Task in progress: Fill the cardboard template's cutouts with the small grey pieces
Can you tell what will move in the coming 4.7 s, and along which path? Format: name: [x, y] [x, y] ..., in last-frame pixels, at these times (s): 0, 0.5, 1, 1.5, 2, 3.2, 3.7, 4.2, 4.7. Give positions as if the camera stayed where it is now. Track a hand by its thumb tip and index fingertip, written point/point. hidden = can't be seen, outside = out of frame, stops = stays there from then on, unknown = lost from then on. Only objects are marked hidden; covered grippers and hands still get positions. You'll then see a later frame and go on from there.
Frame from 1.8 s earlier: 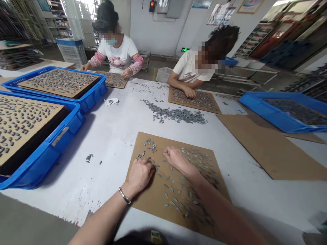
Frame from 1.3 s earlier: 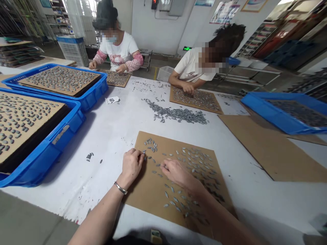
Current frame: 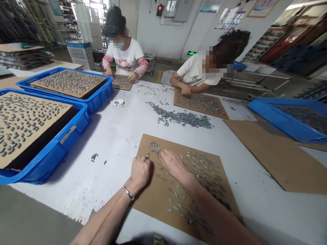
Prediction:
left hand: [149, 164]/[150, 167] [139, 151]/[140, 154] [140, 152]/[142, 156] [139, 152]/[141, 155] [139, 152]/[141, 155] [140, 152]/[142, 156] [139, 152]/[141, 156] [137, 150]/[138, 154] [135, 149]/[137, 154]
right hand: [161, 158]/[160, 160] [159, 154]/[159, 155] [170, 150]/[171, 153] [163, 154]/[161, 153] [164, 148]/[161, 148] [160, 142]/[158, 142] [160, 142]/[159, 143] [153, 148]/[154, 151] [157, 153]/[156, 154]

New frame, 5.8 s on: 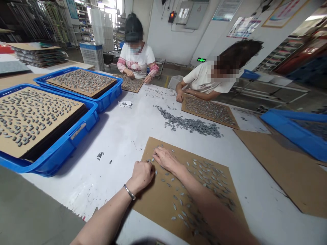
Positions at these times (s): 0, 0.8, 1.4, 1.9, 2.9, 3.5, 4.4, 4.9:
left hand: [151, 171]/[153, 173] [146, 160]/[148, 161] [149, 159]/[151, 163] [141, 151]/[143, 153] [139, 148]/[139, 149] stops
right hand: [154, 155]/[155, 157] [157, 160]/[156, 162] [168, 169]/[168, 173] [168, 164]/[167, 167] [181, 144]/[179, 147] [167, 147]/[166, 150] [156, 149]/[157, 150] [165, 124]/[175, 121]

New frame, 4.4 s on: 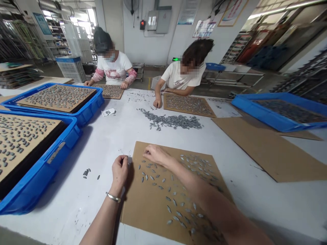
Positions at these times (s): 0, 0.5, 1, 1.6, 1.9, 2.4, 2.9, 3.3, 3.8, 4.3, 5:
handful of small grey pieces: hidden hidden [162, 118] [169, 125] [173, 144] [147, 185] [148, 201] stops
left hand: [127, 157]/[128, 159] [127, 157]/[128, 160] [129, 156]/[128, 159] [129, 157]/[130, 158] [128, 156]/[129, 157] [126, 157]/[128, 157] [127, 156]/[130, 157] [127, 157]/[130, 157] [132, 205]/[137, 209] [130, 209]/[134, 211] [144, 218]/[146, 219]
right hand: [145, 154]/[146, 155] [150, 127]/[159, 122] [153, 120]/[156, 118] [164, 118]/[165, 120] [168, 139]/[169, 141] [139, 186]/[138, 179] [167, 193]/[159, 192] [155, 223]/[152, 226] [167, 219]/[165, 222] [147, 240]/[148, 244] [164, 191]/[161, 193]

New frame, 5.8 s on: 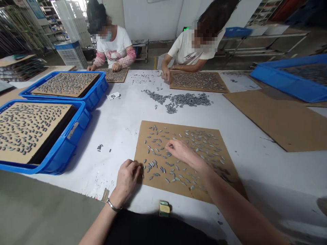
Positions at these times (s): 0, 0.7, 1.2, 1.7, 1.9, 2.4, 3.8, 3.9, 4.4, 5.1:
left hand: [139, 166]/[141, 167] [146, 158]/[148, 160] [138, 160]/[140, 160] [138, 167]/[142, 167] [137, 166]/[141, 167] [144, 161]/[147, 163] [143, 172]/[146, 177] [143, 171]/[146, 176] [147, 173]/[150, 174] [141, 160]/[143, 163]
right hand: [168, 147]/[166, 150] [158, 160]/[157, 163] [157, 153]/[158, 157] [159, 158]/[158, 161] [159, 158]/[158, 160] [158, 162]/[159, 166] [173, 167]/[168, 168] [172, 167]/[167, 168] [167, 165]/[165, 167] [176, 170]/[173, 173]

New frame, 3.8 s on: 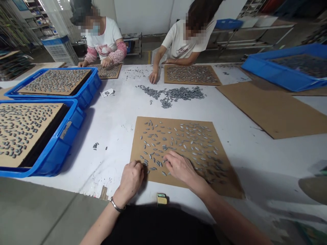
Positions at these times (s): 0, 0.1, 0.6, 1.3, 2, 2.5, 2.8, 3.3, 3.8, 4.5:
left hand: [140, 168]/[143, 172] [140, 167]/[143, 171] [144, 169]/[147, 169] [137, 156]/[139, 159] [139, 146]/[140, 149] [139, 145]/[140, 147] stops
right hand: [169, 160]/[164, 162] [168, 160]/[163, 162] [163, 160]/[161, 162] [172, 163]/[169, 167] [175, 166]/[172, 170] [169, 148]/[167, 148] [166, 147]/[166, 151] [166, 135]/[165, 137] [161, 139]/[160, 141] [167, 140]/[166, 143]

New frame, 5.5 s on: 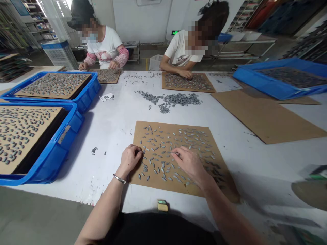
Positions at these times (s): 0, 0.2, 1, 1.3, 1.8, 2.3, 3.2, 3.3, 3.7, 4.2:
left hand: [139, 152]/[141, 153] [141, 152]/[142, 154] [136, 147]/[137, 150] [136, 147]/[137, 149] [136, 146]/[136, 149] [135, 146]/[136, 149] [138, 167]/[141, 169] [139, 175]/[142, 176] [137, 175]/[140, 178] [133, 167]/[133, 169]
right hand: [173, 154]/[171, 155] [177, 160]/[176, 162] [165, 160]/[164, 163] [169, 157]/[166, 158] [173, 178]/[171, 182] [169, 170]/[168, 173] [160, 172]/[158, 175] [158, 172]/[157, 177] [153, 179]/[154, 183] [187, 172]/[183, 173]

